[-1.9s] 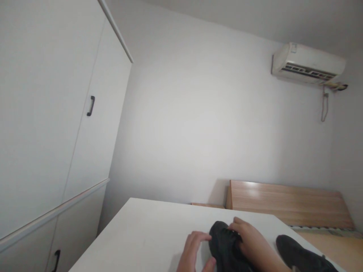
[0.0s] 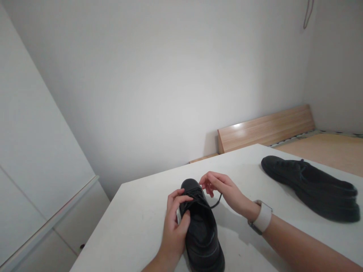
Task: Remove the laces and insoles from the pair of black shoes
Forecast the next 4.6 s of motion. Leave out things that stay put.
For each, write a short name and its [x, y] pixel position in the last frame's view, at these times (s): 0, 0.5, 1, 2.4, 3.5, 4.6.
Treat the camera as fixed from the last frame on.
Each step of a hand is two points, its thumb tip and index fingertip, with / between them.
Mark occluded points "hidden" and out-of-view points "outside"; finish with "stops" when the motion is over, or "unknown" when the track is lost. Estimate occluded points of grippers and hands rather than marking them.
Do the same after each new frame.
black shoelace: [204, 199] [192, 197] [194, 197] [191, 198] [197, 199] [191, 198]
left hand: [187, 209]/[192, 200] [177, 206]/[183, 218] [187, 197]/[186, 202] [185, 198]/[188, 200] [185, 200]/[176, 209] [173, 193]/[170, 195]
right hand: [206, 175]/[201, 186] [198, 192]/[198, 191] [199, 186]/[201, 191] [199, 189]/[199, 193] [208, 179]/[205, 175] [199, 197]/[201, 199]

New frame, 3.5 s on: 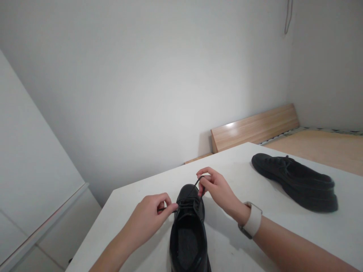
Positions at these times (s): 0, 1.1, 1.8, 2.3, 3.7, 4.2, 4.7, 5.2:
black shoelace: [190, 201] [184, 201] [185, 205] [185, 199] [180, 200] [185, 200] [183, 201] [178, 198]
left hand: [178, 204]/[169, 214] [165, 198]/[163, 199] [180, 202]/[176, 208] [170, 191]/[166, 189] [151, 203]/[154, 217] [174, 201]/[176, 205] [173, 196]/[173, 201] [167, 198]/[168, 195]
right hand: [200, 180]/[197, 177] [193, 199]/[194, 201] [188, 201]/[187, 191] [199, 183]/[198, 162] [201, 185]/[198, 182] [196, 179]/[193, 186] [193, 195]/[191, 197] [192, 189]/[194, 188]

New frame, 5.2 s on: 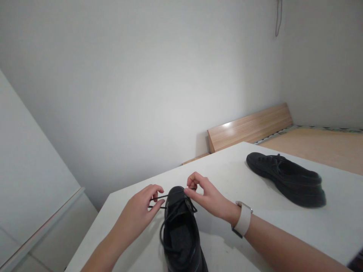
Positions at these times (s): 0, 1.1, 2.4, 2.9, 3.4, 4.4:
black shoe: [181, 229] [181, 229] [174, 244] [172, 224] [173, 227] [153, 243]
black shoelace: [173, 199] [157, 201] outside stops
gray insole: [181, 241] [181, 241] [181, 241] hidden hidden [116, 261]
left hand: [162, 199]/[163, 196] [92, 175]/[86, 172] [175, 234]/[172, 212] [169, 202]/[164, 210] [169, 203]/[165, 210] [109, 183]/[118, 187]
right hand: [187, 189]/[189, 188] [204, 162]/[204, 161] [181, 216]/[176, 219] unknown

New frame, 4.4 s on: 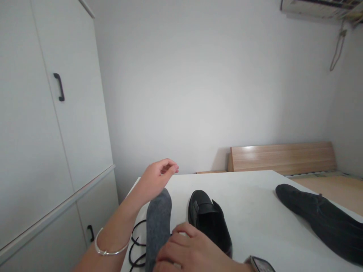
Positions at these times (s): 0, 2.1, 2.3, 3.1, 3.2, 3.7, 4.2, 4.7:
black shoe: [209, 221] [139, 198] [139, 199] [140, 202] stops
black shoe: [323, 218] hidden hidden [222, 223] [214, 224] [213, 227] [217, 233] [217, 230]
black shoelace: [315, 200] [315, 200] [315, 200] [315, 200] [315, 200] [198, 209] [195, 214] [197, 212]
gray insole: [158, 228] [166, 215] stops
left hand: [179, 166]/[179, 172] [135, 175]/[137, 178] [136, 175]/[137, 177] [210, 206]/[212, 194] [215, 220]/[215, 202] [219, 228]/[209, 201] [205, 194]/[214, 188] [205, 220]/[206, 202]

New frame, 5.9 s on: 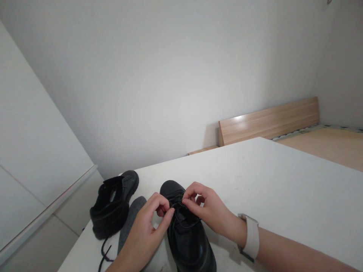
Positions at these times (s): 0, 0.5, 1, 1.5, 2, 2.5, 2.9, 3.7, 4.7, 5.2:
black shoelace: [178, 208] [177, 202] [177, 203] [180, 208] [179, 204] [180, 203] [179, 202] [177, 197] [178, 200] [178, 200]
left hand: [171, 207]/[168, 215] [164, 203]/[160, 200] [164, 204]/[159, 202] [161, 207]/[163, 210] [167, 205]/[168, 207] [170, 210]/[171, 204] [165, 202]/[166, 205] [157, 201]/[158, 213] [167, 203]/[166, 201] [166, 201]/[167, 201]
right hand: [185, 201]/[184, 202] [189, 191]/[191, 195] [188, 194]/[192, 195] [191, 187]/[189, 191] [186, 197]/[185, 198] [189, 193]/[190, 197] [191, 197]/[191, 195] [196, 184]/[194, 184] [187, 191]/[186, 193] [188, 193]/[188, 194]

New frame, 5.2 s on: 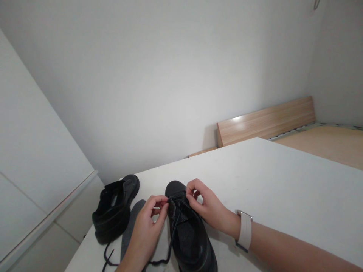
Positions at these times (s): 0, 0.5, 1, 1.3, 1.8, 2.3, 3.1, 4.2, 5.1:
black shoelace: [179, 202] [179, 203] [182, 196] [181, 194] [180, 198] [181, 198] [177, 202] [177, 200] [184, 185]
left hand: [168, 204]/[169, 204] [169, 206]/[170, 210] [165, 207]/[165, 202] [159, 201]/[159, 200] [165, 205]/[165, 202] [163, 203]/[164, 199] [152, 222]/[153, 220] [168, 202]/[170, 198] [161, 207]/[159, 207]
right hand: [189, 195]/[188, 197] [190, 195]/[189, 193] [202, 182]/[199, 179] [208, 170]/[202, 172] [205, 171]/[195, 184] [206, 174]/[199, 189] [204, 204]/[189, 185] [181, 192]/[181, 195] [198, 175]/[201, 168]

